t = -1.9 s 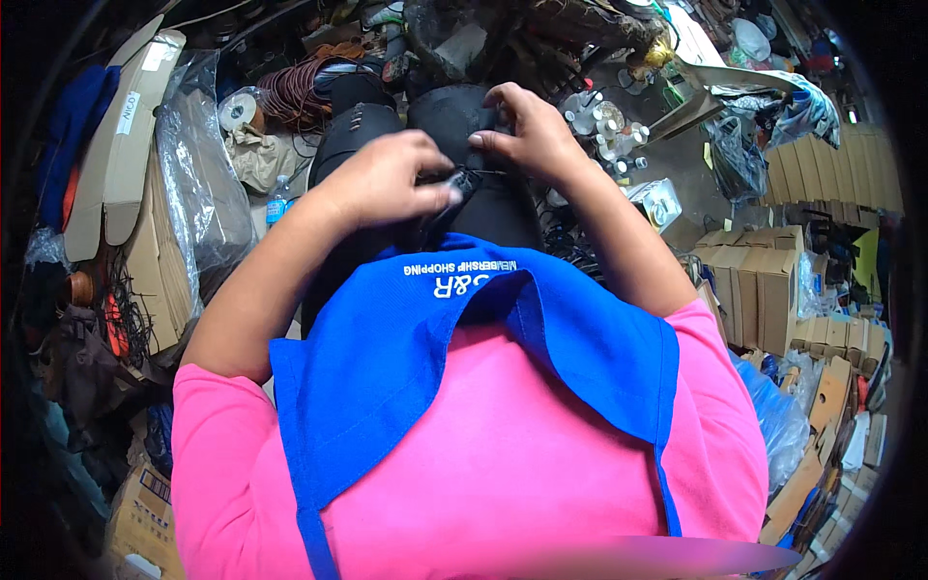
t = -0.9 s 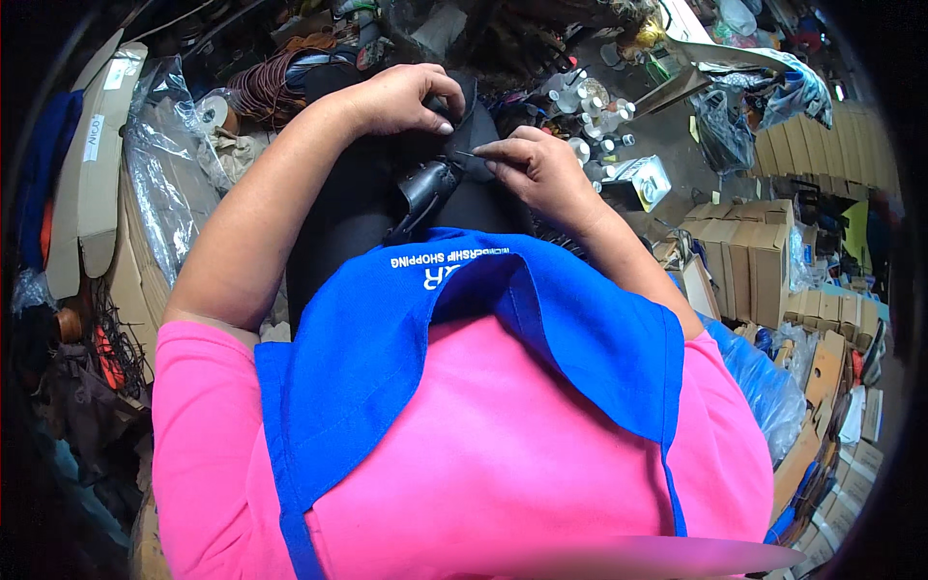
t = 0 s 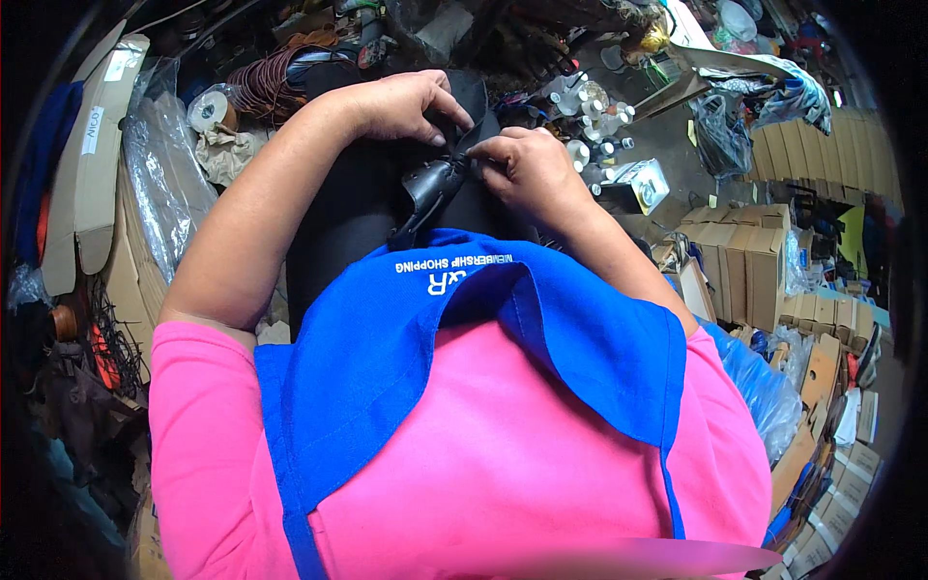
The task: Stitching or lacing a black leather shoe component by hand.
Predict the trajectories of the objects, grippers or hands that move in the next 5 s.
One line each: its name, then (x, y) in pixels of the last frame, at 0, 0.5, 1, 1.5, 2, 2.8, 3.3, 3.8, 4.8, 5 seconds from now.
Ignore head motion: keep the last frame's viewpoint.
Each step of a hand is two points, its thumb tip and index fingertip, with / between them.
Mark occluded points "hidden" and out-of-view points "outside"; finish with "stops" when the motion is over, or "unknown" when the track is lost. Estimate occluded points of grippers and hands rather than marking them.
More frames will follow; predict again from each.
black leather shoe upper: (444, 165) (441, 166) (432, 158) (434, 159) (432, 159) (431, 160) (428, 167) (429, 159) stops
black thread: (460, 158) (456, 151) (383, 154) (426, 147) (465, 166) (451, 157) (447, 154) (455, 151) (441, 144) (437, 145)
metal sewing needle: (461, 155) (456, 151) (444, 148) (448, 150) (446, 151) (446, 151) (441, 152) (413, 149) (357, 146) (325, 145)
metal sewing needle: hidden hidden hidden (403, 143) (432, 148) (431, 148) (451, 151) (479, 148) hidden hidden
left hand: (432, 144)/(467, 126) (433, 147)/(470, 124) (271, 98)/(275, 86) (374, 156)/(390, 144) (397, 151)/(424, 142) (407, 157)/(426, 135) (439, 153)/(433, 143) (418, 148)/(420, 135) (334, 143)/(345, 135) (234, 149)/(237, 142)
right hand: (483, 169)/(475, 155) (470, 164)/(465, 149) (484, 178)/(463, 155) (496, 177)/(468, 153) (493, 158)/(466, 149) (479, 168)/(464, 148) (460, 157)/(459, 153) (482, 163)/(486, 158) (519, 147)/(515, 142) (570, 137)/(563, 134)

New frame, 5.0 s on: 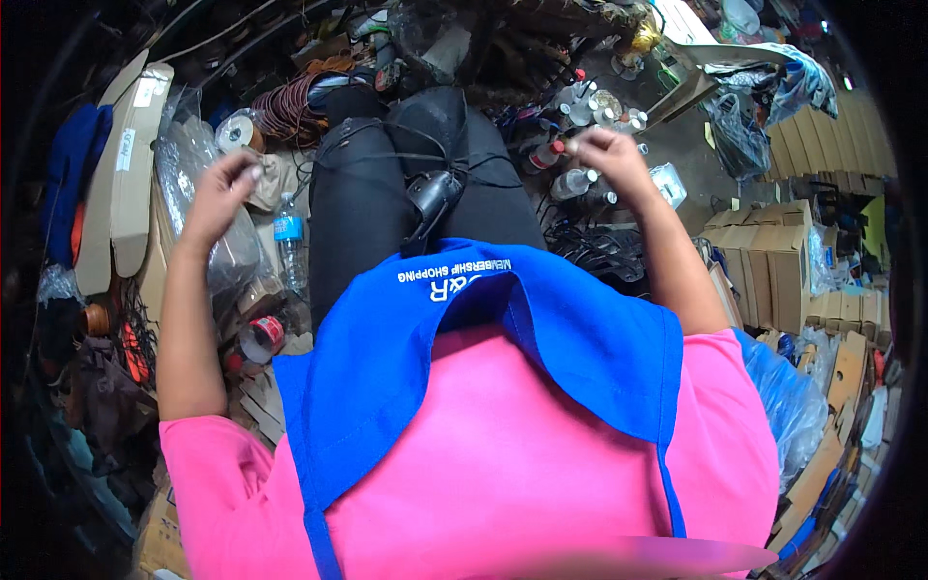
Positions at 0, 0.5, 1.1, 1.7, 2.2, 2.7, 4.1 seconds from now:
black thread: (441, 159) (436, 168) (434, 161) (460, 163) (456, 165) (454, 151) (436, 151)
metal sewing needle: (339, 164) (247, 171) (152, 188) hidden hidden hidden hidden
left hand: (257, 169)/(260, 163) (317, 198)/(320, 196) (145, 203)/(139, 174) (442, 154)/(447, 138) (433, 165)/(456, 152) (432, 150)/(453, 133) (316, 85)/(350, 89)
right hand: (570, 143)/(565, 141) (519, 169)/(508, 164) (648, 215)/(635, 204) (477, 164)/(473, 153) (481, 174)/(468, 165) (468, 161)/(466, 159) (500, 170)/(516, 173)

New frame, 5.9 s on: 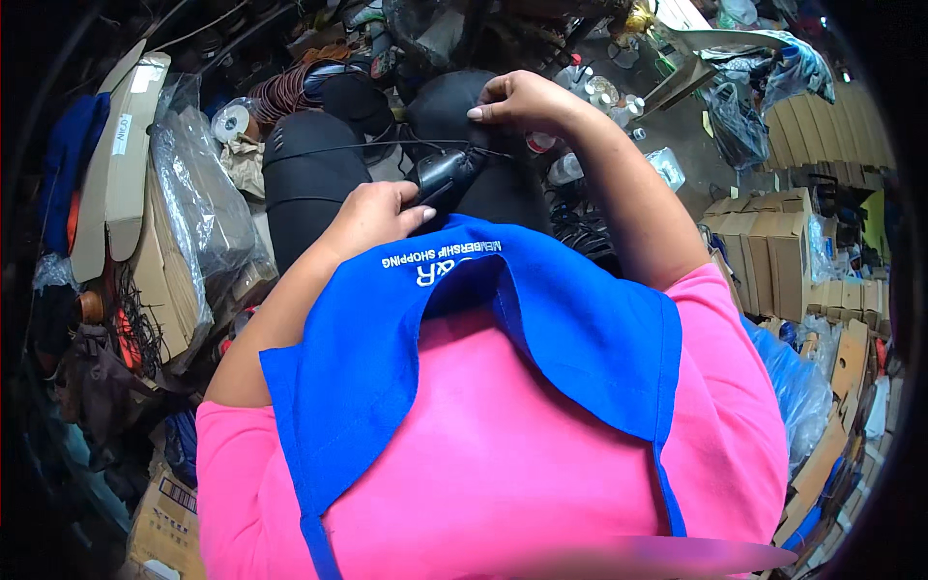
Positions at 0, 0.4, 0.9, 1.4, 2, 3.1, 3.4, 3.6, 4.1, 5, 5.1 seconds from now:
black thread: (399, 144) (399, 144) (467, 151) (469, 154) (463, 152) (451, 119) (457, 151) (461, 152) (454, 147) (463, 155) (464, 155)
metal sewing needle: hidden hidden hidden hidden hidden hidden (425, 149) (437, 140) (438, 129) (440, 136) (439, 137)
left hand: (428, 216)/(408, 212) (426, 198)/(412, 190) (464, 131)/(461, 102) (445, 125)/(453, 108) (435, 138)/(461, 119) (395, 116)/(418, 95) (396, 158)/(411, 145) (405, 147)/(416, 137) (409, 148)/(421, 136) (422, 147)/(430, 139) (424, 141)/(433, 133)
right hand: (466, 118)/(482, 113) (457, 118)/(475, 107) (482, 160)/(499, 154) (495, 148)/(485, 137) (488, 150)/(477, 140) (487, 159)/(468, 144) (493, 159)/(470, 141) (493, 148)/(469, 139) (501, 160)/(471, 142) (489, 149)/(466, 141) (487, 147)/(465, 141)

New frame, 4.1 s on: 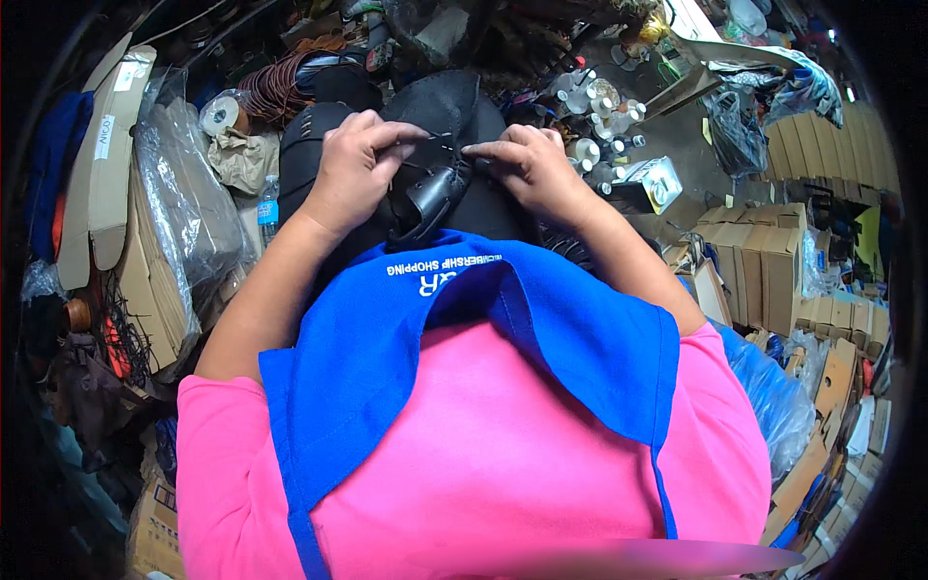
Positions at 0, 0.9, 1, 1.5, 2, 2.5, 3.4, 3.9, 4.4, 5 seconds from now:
black thread: (452, 154) (462, 162) (462, 162) (457, 158) (451, 156) (448, 156) (460, 159) (456, 157) (452, 154) (473, 150)
metal sewing needle: (438, 136) (438, 141) (438, 142) (435, 145) (432, 148) (437, 148) (454, 150) (464, 152) (473, 146) (502, 145)
metal sewing needle: (451, 148) (450, 147) (452, 148) (450, 149) (448, 149) (451, 150) (453, 148) (443, 152) (431, 149) hidden
left hand: (405, 155)/(419, 143) (419, 152)/(428, 143) (422, 146)/(431, 137) (407, 149)/(422, 144) (400, 152)/(414, 142) (401, 155)/(423, 146) (424, 143)/(438, 137) (429, 157)/(432, 142) (413, 155)/(406, 144) (425, 150)/(425, 142)
right hand: (501, 170)/(471, 150) (490, 158)/(466, 148) (487, 156)/(465, 148) (483, 160)/(466, 148) (491, 163)/(470, 147) (493, 153)/(471, 145) (482, 160)/(461, 146) (470, 160)/(462, 145) (483, 151)/(485, 150) (531, 147)/(532, 153)

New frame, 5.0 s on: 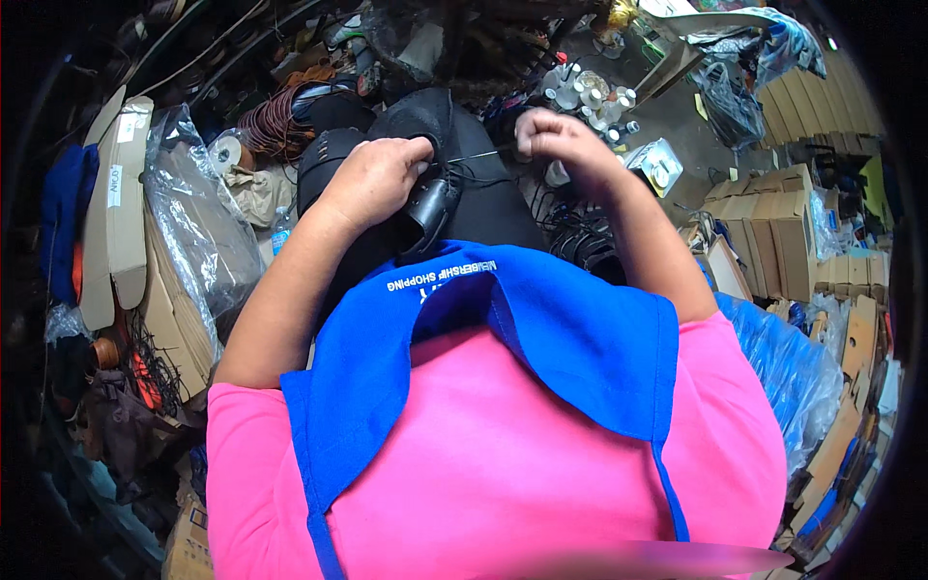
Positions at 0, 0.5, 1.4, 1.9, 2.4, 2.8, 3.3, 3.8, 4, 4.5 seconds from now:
black thread: (467, 159) (444, 158) (433, 167) (423, 168) (429, 166) (465, 157) (457, 160) (453, 162) (451, 160) (460, 162)
left hand: (421, 166)/(421, 158) (414, 169)/(415, 163) (317, 215)/(315, 210) (148, 275)/(138, 262) (329, 209)/(327, 208) (407, 154)/(414, 112) (437, 155)/(436, 134) (431, 168)/(454, 149) (422, 165)/(443, 145) (408, 153)/(408, 116)
right hand: (522, 149)/(524, 155) (479, 160)/(477, 154) (514, 161)/(503, 152) (686, 170)/(680, 164) (489, 159)/(505, 161) (504, 138)/(479, 121) (474, 157)/(466, 148) (478, 171)/(467, 167) (472, 170)/(471, 168) (468, 140)/(466, 139)

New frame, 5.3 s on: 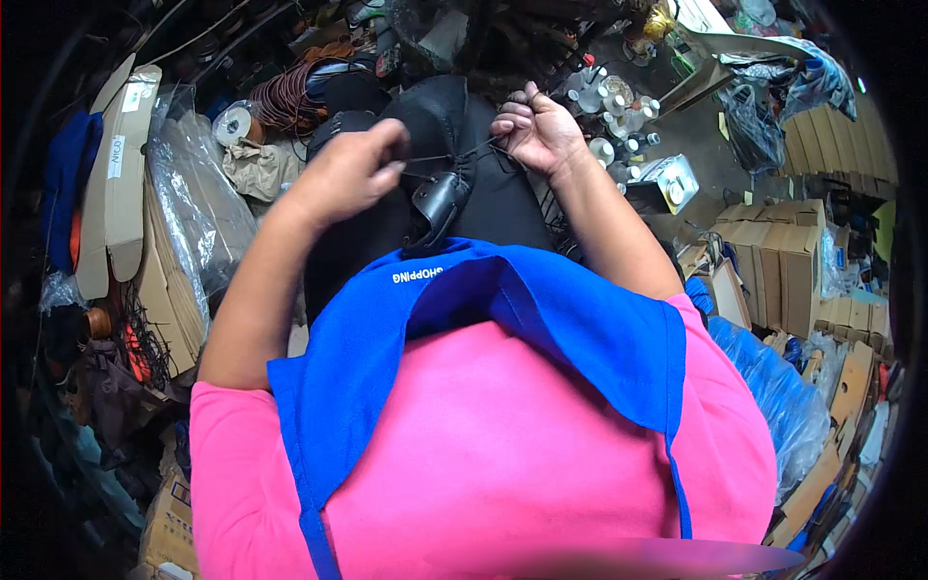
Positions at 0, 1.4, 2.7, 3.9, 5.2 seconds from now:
black leather shoe upper: (439, 167) (437, 129) (438, 161) (429, 174) (431, 176)
black thread: (455, 155) (350, 172) (350, 172) hidden (451, 161)
left hand: (387, 166)/(391, 148) (462, 227)/(442, 183) (411, 213)/(413, 193) (442, 132)/(439, 96) (445, 139)/(462, 126)
right hand: (529, 75)/(522, 95) (469, 126)/(477, 99) (461, 119)/(481, 118) (458, 165)/(473, 152) (489, 163)/(472, 148)

